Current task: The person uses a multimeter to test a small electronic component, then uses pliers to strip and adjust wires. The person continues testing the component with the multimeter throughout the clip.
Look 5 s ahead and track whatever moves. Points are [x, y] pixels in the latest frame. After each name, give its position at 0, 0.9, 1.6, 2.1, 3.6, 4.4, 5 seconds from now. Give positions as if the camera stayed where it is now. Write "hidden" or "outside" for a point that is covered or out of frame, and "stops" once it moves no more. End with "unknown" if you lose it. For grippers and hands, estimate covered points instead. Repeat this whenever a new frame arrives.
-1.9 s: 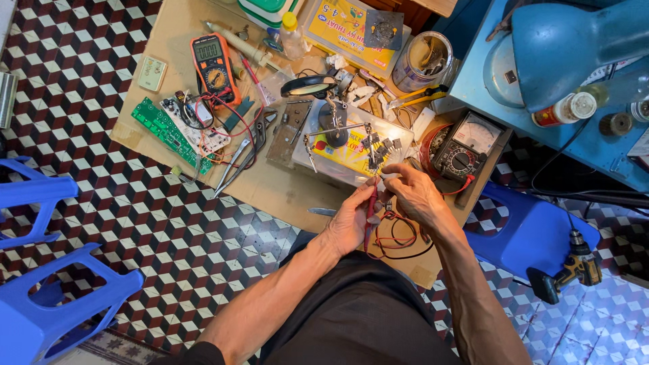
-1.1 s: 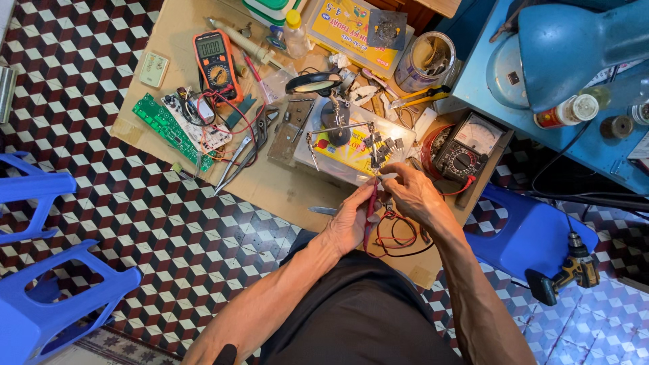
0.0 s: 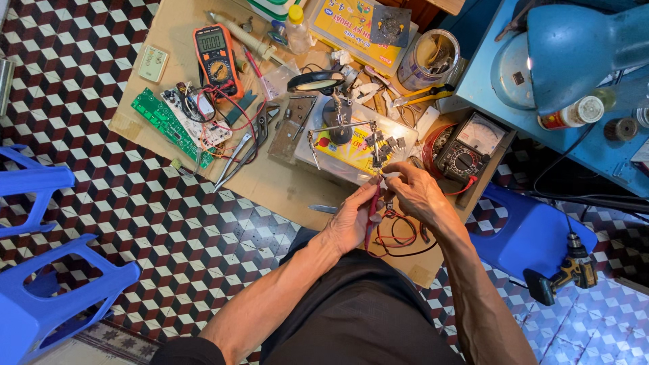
red multimeter probe: [373, 204] [371, 203] [370, 202] [369, 201] [354, 200] [357, 199] [370, 214]

